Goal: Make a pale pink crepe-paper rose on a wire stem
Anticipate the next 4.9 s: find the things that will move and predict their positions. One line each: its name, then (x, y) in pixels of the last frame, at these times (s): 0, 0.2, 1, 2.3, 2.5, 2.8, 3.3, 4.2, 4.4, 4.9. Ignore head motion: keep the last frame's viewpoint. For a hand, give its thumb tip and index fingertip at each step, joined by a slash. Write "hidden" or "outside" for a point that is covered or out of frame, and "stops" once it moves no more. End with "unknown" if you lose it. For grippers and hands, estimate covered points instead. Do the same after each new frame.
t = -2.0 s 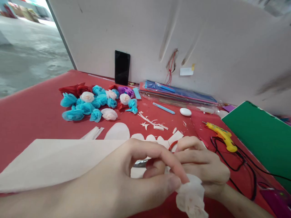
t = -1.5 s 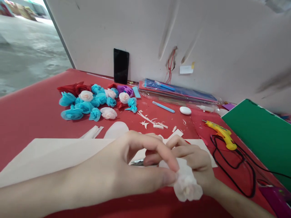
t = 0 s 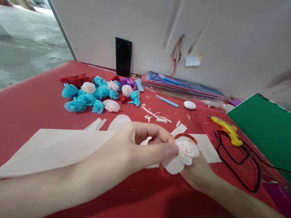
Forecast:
pale pink crepe-paper rose on wire stem: (184, 152) (193, 159) (179, 170) (164, 160) (165, 159) (163, 159) (173, 152) (179, 147) (180, 147) (179, 150)
left hand: (182, 150)/(175, 161) (166, 127)/(167, 142) (198, 148)/(190, 177) (172, 179)/(170, 171) (168, 176)/(168, 164) (162, 172)/(170, 161) (158, 155)/(182, 126) (187, 151)/(180, 126) (184, 152)/(179, 128) (190, 157)/(187, 127)
right hand: (167, 155)/(165, 169) (189, 161)/(180, 170) (186, 166)/(182, 184) (180, 166)/(192, 197) (177, 171)/(196, 200) (171, 170)/(189, 192) (178, 162)/(179, 177) (173, 159)/(174, 177) (172, 160)/(173, 179) (173, 162)/(173, 186)

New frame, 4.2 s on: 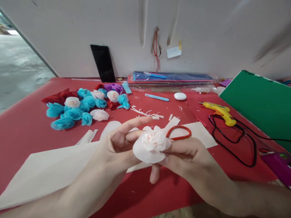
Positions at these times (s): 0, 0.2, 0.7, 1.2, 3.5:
pale pink crepe-paper rose on wire stem: (152, 144) (153, 144) (152, 147) (143, 159) (150, 153)
left hand: (157, 146)/(152, 123) (156, 148)/(153, 124) (159, 152)/(160, 122) unknown
right hand: (151, 156)/(146, 175) (148, 158)/(145, 177) (149, 160)/(148, 183) (151, 176)/(155, 199) (158, 165)/(152, 172)

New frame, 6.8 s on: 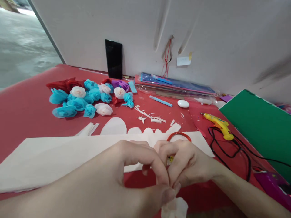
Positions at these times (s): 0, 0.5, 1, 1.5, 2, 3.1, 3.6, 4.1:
pale pink crepe-paper rose on wire stem: (176, 208) (173, 208) (169, 212) (182, 179) (178, 161) (177, 164) (177, 160) (177, 168)
left hand: (168, 183)/(168, 200) (160, 179)/(161, 200) (170, 186)/(163, 207) (166, 154)/(163, 172) (168, 147)/(164, 155) (165, 156)/(170, 164) (166, 152)/(168, 156) (167, 154)/(169, 163)
right hand: (178, 198)/(169, 201) (179, 197)/(170, 199) (171, 194)/(164, 200) (170, 169)/(175, 169) (161, 157)/(160, 167) (166, 162)/(169, 162) (168, 159)/(168, 164) (166, 165)/(168, 167)

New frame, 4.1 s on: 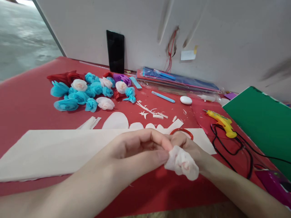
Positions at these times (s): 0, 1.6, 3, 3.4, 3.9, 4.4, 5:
pale pink crepe-paper rose on wire stem: (183, 163) (179, 156) (166, 117) (163, 118) (163, 118) (165, 117) (174, 110)
left hand: (173, 148)/(175, 158) (149, 129)/(163, 141) (139, 160)/(138, 152) (136, 130)/(135, 126) (138, 130)/(138, 135) (140, 133)/(146, 132) (154, 133)/(153, 135)
right hand: (171, 160)/(173, 161) (168, 153)/(174, 158) (170, 121)/(166, 129) (166, 122)/(164, 131) (167, 122)/(166, 133) (169, 121)/(168, 131) (177, 113)/(175, 122)

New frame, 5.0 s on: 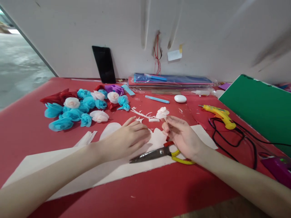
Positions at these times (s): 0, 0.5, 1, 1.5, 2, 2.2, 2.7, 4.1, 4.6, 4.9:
pale pink crepe-paper rose on wire stem: (162, 113) (159, 118) (157, 119) (162, 123) (176, 167) (171, 144) (175, 130) (158, 167) (155, 154) (163, 170)
large pale pink crepe-paper petal: (110, 130) (110, 130) (112, 132) (107, 117) (135, 141) (136, 139) (152, 148) (165, 150) (161, 141) (148, 132)
left hand: (148, 138)/(150, 140) (114, 127)/(119, 122) (114, 130)/(109, 133) (97, 116)/(92, 116) (139, 124)/(134, 130) (144, 120)/(142, 134) (145, 121)/(142, 126) (167, 169)/(161, 167) (158, 150)/(165, 155) (156, 141)/(162, 141)
right hand: (165, 116)/(166, 125) (162, 121)/(163, 130) (160, 122)/(161, 132) (163, 127)/(160, 134) (177, 160)/(166, 163) (168, 139)/(161, 152) (176, 131)/(166, 138) (160, 170)/(169, 187) (157, 157)/(152, 174) (161, 162)/(144, 181)

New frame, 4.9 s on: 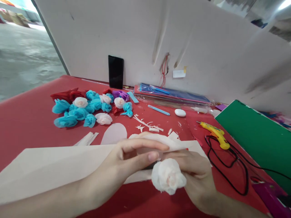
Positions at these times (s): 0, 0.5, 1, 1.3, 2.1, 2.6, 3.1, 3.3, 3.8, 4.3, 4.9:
pale pink crepe-paper rose on wire stem: (169, 176) (165, 169) (161, 163) (165, 158) (160, 176) (160, 173) (157, 170) (156, 178) (157, 169) (160, 168) (164, 155)
large pale pink crepe-paper petal: (161, 142) (144, 146) (150, 140) (143, 124) (152, 143) (156, 145) (148, 136) (153, 139) (158, 145) (161, 144) (161, 138)
left hand: (162, 151)/(168, 151) (154, 136)/(154, 131) (156, 145)/(162, 144) (142, 121)/(144, 112) (157, 147)/(155, 161) (160, 145)/(159, 162) (140, 136)/(144, 145) (150, 138)/(152, 145) (142, 148)/(148, 157) (150, 147)/(157, 152) (151, 150)/(159, 144)
right hand: (168, 169)/(152, 184) (165, 161)/(159, 163) (164, 158)/(147, 161) (171, 155)/(157, 165) (165, 162)/(154, 172) (169, 165)/(160, 178) (164, 164)/(154, 169) (161, 170)/(150, 173) (163, 161)/(156, 170) (165, 161)/(157, 169) (161, 150)/(162, 162)

